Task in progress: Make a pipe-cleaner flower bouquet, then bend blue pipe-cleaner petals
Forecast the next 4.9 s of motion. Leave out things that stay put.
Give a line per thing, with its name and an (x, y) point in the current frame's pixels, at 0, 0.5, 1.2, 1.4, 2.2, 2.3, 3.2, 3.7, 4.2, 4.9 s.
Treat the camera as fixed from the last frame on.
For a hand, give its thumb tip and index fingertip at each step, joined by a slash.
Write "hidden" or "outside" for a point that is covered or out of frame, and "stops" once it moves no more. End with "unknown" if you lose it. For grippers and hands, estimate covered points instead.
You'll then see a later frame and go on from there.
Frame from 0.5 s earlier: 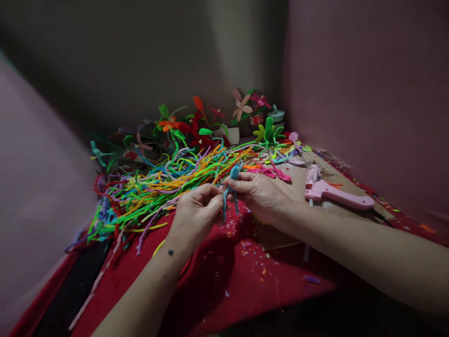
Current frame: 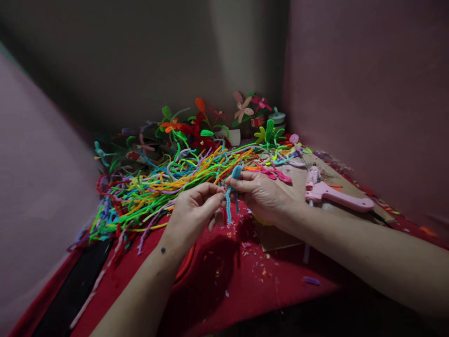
light blue pipe-cleaner petal: (232, 185) (231, 187) (231, 191) (231, 192) (237, 193) (236, 194) (236, 204) (235, 211) (235, 213) (235, 208)
scissors with yellow and red handles: (187, 260) (187, 260) (187, 260) (182, 240) (205, 239) (206, 239) (208, 243) (204, 247) (202, 243) (205, 249)
left hand: (227, 195)/(226, 197) (227, 196)/(222, 206) (173, 243)/(174, 248) (175, 251)/(177, 253) (197, 247)/(208, 221) (197, 247)/(209, 222) (198, 253)/(213, 225) (185, 253)/(209, 226) (179, 251)/(208, 229) (181, 255)/(210, 235)
right hand: (227, 182)/(229, 182) (226, 187)/(228, 187) (229, 186)/(228, 188) (231, 188)/(229, 189) (239, 185)/(237, 187) (238, 188)/(235, 187) (235, 196)/(233, 197) (233, 206)/(234, 205) (235, 210)/(234, 210) (230, 202)/(231, 200)

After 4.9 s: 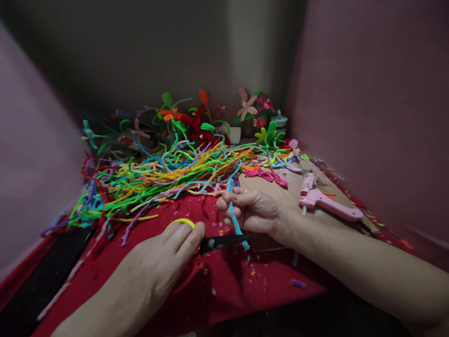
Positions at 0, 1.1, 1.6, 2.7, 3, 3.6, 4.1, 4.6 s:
light blue pipe-cleaner petal: (231, 207) (231, 207) (228, 206) (225, 198) (227, 196) (231, 192) (231, 194) (223, 199)
scissors with yellow and red handles: (198, 246) (192, 238) (189, 238) (153, 239) (149, 240) stops
left hand: (170, 251)/(202, 231) (171, 247)/(197, 225) (173, 246)/(198, 225) (176, 222)/(172, 218) (227, 215)/(220, 229) (213, 211)/(224, 202) (226, 224)/(233, 212) (212, 215)/(222, 211)
right hand: (227, 200)/(228, 198) (230, 202)/(231, 200) (226, 202)/(228, 198) (221, 197)/(222, 193) (222, 194)/(224, 193) (224, 188)/(228, 185) (223, 193)/(225, 191) (222, 205)/(225, 205)

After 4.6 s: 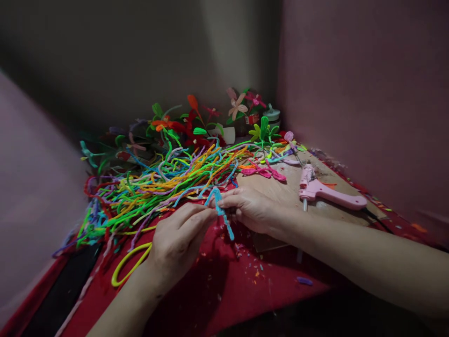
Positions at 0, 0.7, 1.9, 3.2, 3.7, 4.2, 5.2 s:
left hand: (208, 221)/(218, 216) (215, 226)/(219, 223) (219, 218)/(214, 220) (205, 219)/(209, 223) (212, 222)/(215, 220) (213, 223)/(210, 207) (218, 220)/(215, 216)
right hand: (219, 209)/(221, 209) (219, 219)/(218, 223) (215, 215)/(212, 215) (225, 215)/(224, 214) (221, 217)/(222, 218) (218, 214)/(215, 216) (218, 211)/(220, 209)

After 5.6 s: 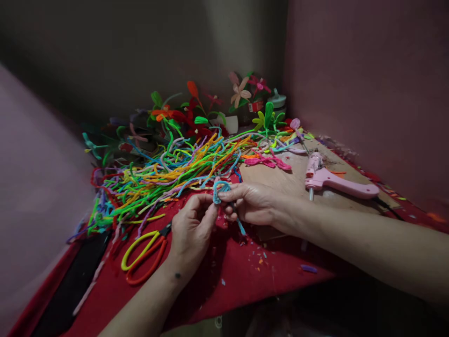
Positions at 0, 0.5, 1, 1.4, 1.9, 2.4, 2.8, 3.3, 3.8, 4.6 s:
light blue pipe-cleaner petal: (220, 192) (222, 195) (219, 200) (220, 203) (219, 205) (220, 206) (219, 204) (215, 211) (219, 206) (217, 201)
left hand: (218, 204)/(217, 203) (215, 210)/(216, 215) (220, 216)/(217, 225) (218, 220)/(217, 228) (221, 219)/(221, 227) (222, 223)/(223, 227) (211, 232)/(214, 232) (208, 238)/(211, 240) (222, 218)/(217, 228) (219, 212)/(219, 217)
right hand: (217, 200)/(219, 198) (219, 202)/(218, 199) (220, 207)/(219, 206) (220, 211)/(221, 211) (218, 214)/(219, 215) (222, 215)/(222, 214) (222, 208)/(221, 209) (214, 195)/(222, 205) (216, 191)/(222, 205) (218, 204)/(222, 206)

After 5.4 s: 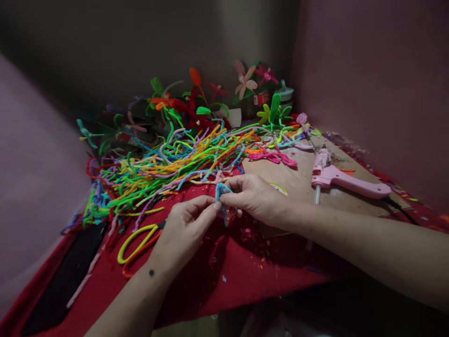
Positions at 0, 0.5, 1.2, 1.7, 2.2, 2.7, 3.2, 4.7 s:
light blue pipe-cleaner petal: (222, 195) (219, 197) (204, 186) (214, 188) (213, 186) (220, 186) (223, 195) (215, 197)
left hand: (225, 206)/(230, 211) (218, 205)/(220, 214) (209, 196)/(205, 202) (222, 202)/(219, 210) (221, 201)/(218, 199) (222, 202)/(222, 196) (224, 204)/(223, 206) (225, 205)/(218, 204)
right hand: (221, 202)/(223, 207) (219, 203)/(223, 207) (218, 206)/(230, 211) (217, 191)/(220, 191) (224, 192)/(220, 197) (220, 196)/(220, 199) (218, 184)/(224, 196) (217, 199)/(218, 210)

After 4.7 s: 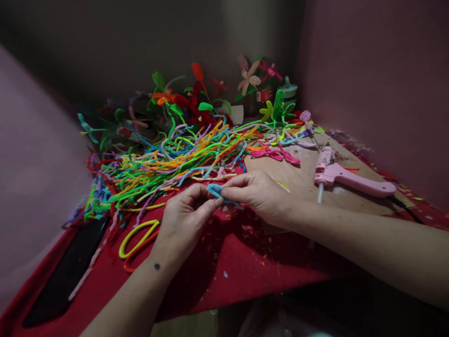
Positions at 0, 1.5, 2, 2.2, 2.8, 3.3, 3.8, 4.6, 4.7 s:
light blue pipe-cleaner petal: (217, 193) (220, 202) (216, 204) (217, 206) (217, 203) (216, 201) (217, 191) (223, 176) (225, 174)
left hand: (227, 201)/(220, 200) (221, 202)/(217, 212) (216, 196)/(209, 209) (218, 199)/(211, 208) (217, 198)/(214, 202) (214, 195)/(208, 207) (219, 190)/(213, 206) (226, 180)/(224, 183) (227, 184)/(222, 189)
right hand: (219, 195)/(220, 206) (225, 205)/(225, 208) (219, 207)/(224, 218) (221, 209)/(225, 221) (217, 206)/(222, 219) (214, 209)/(219, 216) (219, 200)/(223, 211) (221, 181)/(225, 189) (222, 179)/(229, 186)

